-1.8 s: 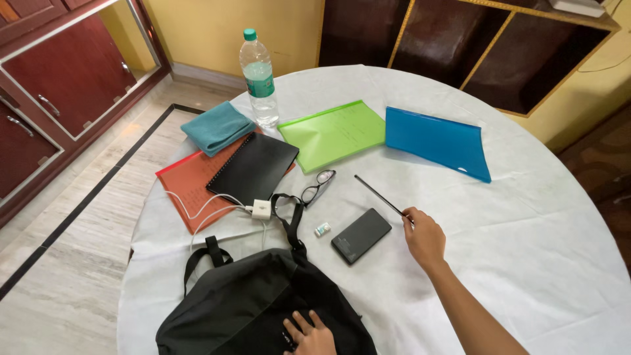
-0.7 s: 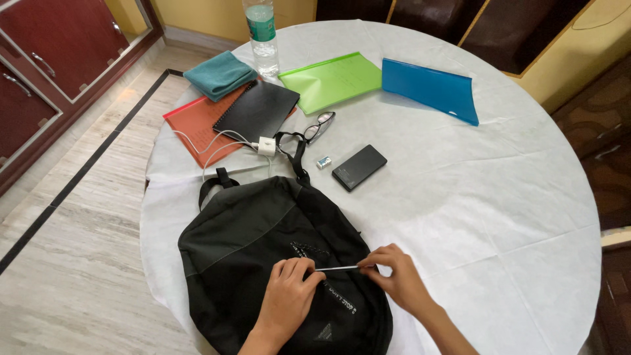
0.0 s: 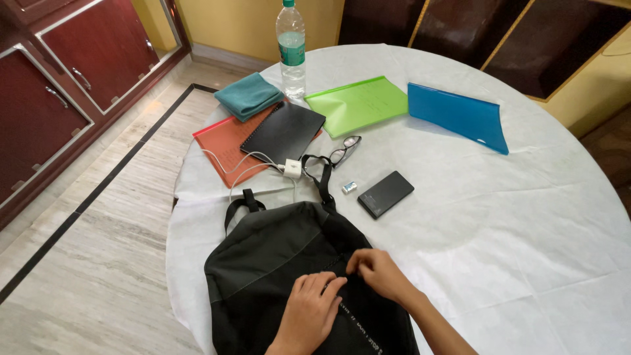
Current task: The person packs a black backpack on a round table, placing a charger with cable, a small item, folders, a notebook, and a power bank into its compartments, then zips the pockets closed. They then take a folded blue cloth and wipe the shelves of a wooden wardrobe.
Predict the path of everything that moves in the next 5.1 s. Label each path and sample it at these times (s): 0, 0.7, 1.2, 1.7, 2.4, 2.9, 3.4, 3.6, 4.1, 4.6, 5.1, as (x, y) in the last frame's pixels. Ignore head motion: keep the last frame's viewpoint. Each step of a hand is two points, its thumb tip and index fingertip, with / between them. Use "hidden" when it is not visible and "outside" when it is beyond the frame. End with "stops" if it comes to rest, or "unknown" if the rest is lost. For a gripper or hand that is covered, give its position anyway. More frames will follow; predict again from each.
white charger with cable: (292, 169) (292, 169) (290, 154) (344, 199) (448, 198) (420, 211) (326, 223) (314, 225) (342, 244) (363, 278) (329, 254)
left hand: (338, 299)/(342, 279) (279, 177)/(282, 161) (275, 158)/(277, 155) (319, 202)/(324, 189) (265, 150)/(264, 145) (359, 303)/(349, 262) (325, 210)/(320, 210) (314, 214)/(306, 212) (342, 232)/(339, 227) (364, 279)/(365, 265) (326, 243)/(319, 244)
right hand: (359, 272)/(349, 270) (338, 273)/(329, 234) (333, 270)/(327, 233) (349, 212)/(341, 203) (460, 184)/(442, 183) (422, 209)/(412, 205) (378, 252)/(375, 237) (397, 237)/(394, 231) (359, 265)/(353, 241) (372, 287)/(371, 278) (379, 273)/(382, 277)

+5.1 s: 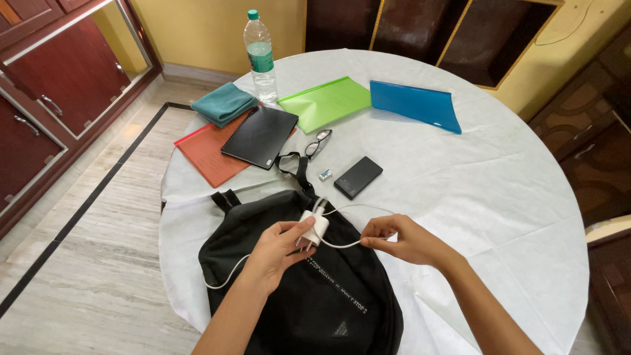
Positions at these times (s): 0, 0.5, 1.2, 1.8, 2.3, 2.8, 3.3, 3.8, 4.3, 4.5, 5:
white charger with cable: (314, 227) (320, 224) (317, 224) (327, 226) (329, 218) (268, 188) (330, 220) (326, 221) (282, 204) (283, 207) (329, 247)
left hand: (310, 220)/(305, 225) (315, 216)/(319, 216) (306, 211)/(318, 223) (325, 219)/(322, 225) (313, 209)/(324, 218) (249, 181)/(272, 181) (317, 204)/(328, 207) (316, 204)/(328, 209) (260, 192)/(279, 191) (264, 190)/(284, 191) (332, 218)/(343, 237)
right hand: (360, 241)/(364, 245) (333, 240)/(335, 248) (366, 215)/(365, 221) (338, 220)/(329, 209) (322, 242)/(317, 231) (367, 246)/(365, 258) (348, 192)/(352, 194) (324, 242)/(327, 206) (358, 256)/(353, 254) (377, 243)/(381, 243) (376, 204)/(375, 199)

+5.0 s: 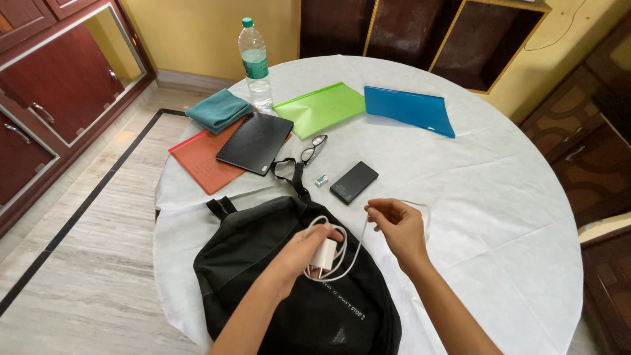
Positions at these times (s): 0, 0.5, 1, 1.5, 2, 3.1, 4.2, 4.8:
white charger with cable: (324, 253) (326, 248) (316, 242) (307, 229) (325, 247) (356, 267) (325, 290) (335, 291)
left hand: (327, 225)/(338, 243) (317, 219)/(334, 232) (315, 216)/(325, 217) (296, 215)/(305, 209) (319, 218)/(330, 229) (315, 305)/(325, 298) (305, 298)/(311, 280) (311, 295)/(307, 290)
right hand: (371, 210)/(370, 204) (330, 229)/(340, 209) (311, 267)/(319, 260) (364, 253)/(344, 261) (350, 221)/(339, 221) (357, 267)/(353, 253) (324, 301)/(319, 295) (321, 291)/(314, 288)

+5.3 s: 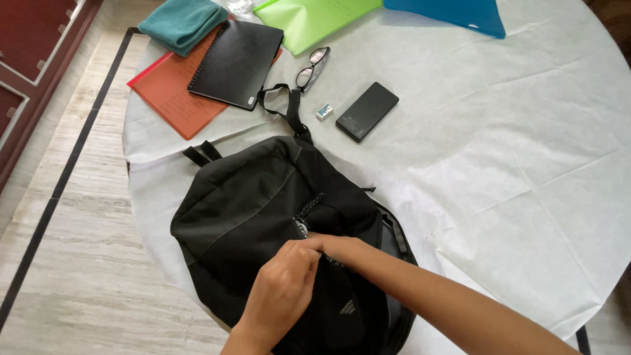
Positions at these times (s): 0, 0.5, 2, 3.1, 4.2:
small white and blue eraser: (324, 111) (324, 111) (324, 111) (324, 111) (346, 198)
black backpack: (293, 247) (295, 247) (299, 215) stops
left hand: (315, 260)/(311, 261) (314, 265)/(309, 263) (310, 258)/(296, 221) (314, 228)/(306, 206) (324, 239)/(331, 218)
right hand: (291, 250)/(282, 251) (271, 231)/(277, 240) (370, 256)/(353, 243) (347, 110)/(333, 93) (355, 198)/(345, 189)

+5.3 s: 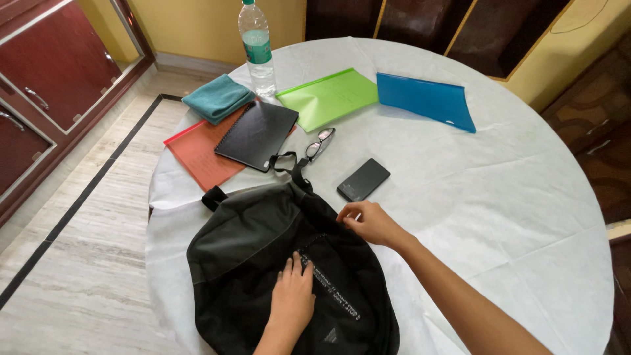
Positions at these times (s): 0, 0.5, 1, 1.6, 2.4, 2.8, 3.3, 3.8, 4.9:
black-framed eyeglasses: (319, 143) (319, 143) (325, 152) (337, 190) (335, 275) hidden hidden hidden hidden
black backpack: (291, 274) (291, 274) (291, 274) (291, 274) (284, 284) (283, 282) (275, 265) stops
left hand: (311, 295)/(309, 258) (310, 275)/(311, 261) (317, 265)/(314, 260) (312, 297)/(312, 269) (313, 276)/(316, 269) (312, 273)/(315, 267) (317, 275)/(314, 256) (327, 284)/(323, 257) (377, 220)/(369, 200)
right hand: (347, 221)/(341, 221) (325, 180)/(324, 153) (318, 181)/(326, 164) (354, 187)/(353, 188) (345, 270)/(337, 266) (326, 296)/(318, 295) (347, 265)/(335, 270) (385, 191)/(376, 191) (397, 159)/(406, 121)

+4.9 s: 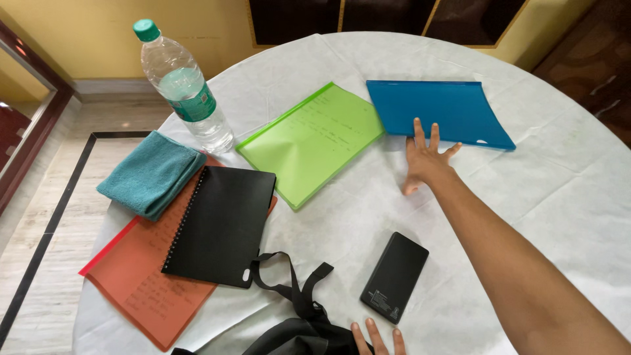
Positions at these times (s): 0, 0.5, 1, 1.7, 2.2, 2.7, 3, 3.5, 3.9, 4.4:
blue plastic folder: (437, 112) (453, 171) (479, 264) (499, 297) (487, 313) outside outside outside outside outside
black backpack: (291, 343) (291, 343) (291, 343) (291, 343) outside outside outside (275, 354) (261, 354) outside
left hand: (419, 323)/(402, 294) outside/(384, 317) outside/(396, 315) outside outside outside outside outside outside outside
right hand: (409, 196)/(409, 141) (486, 245)/(474, 233) (577, 327)/(556, 315) outside outside outside outside outside outside outside

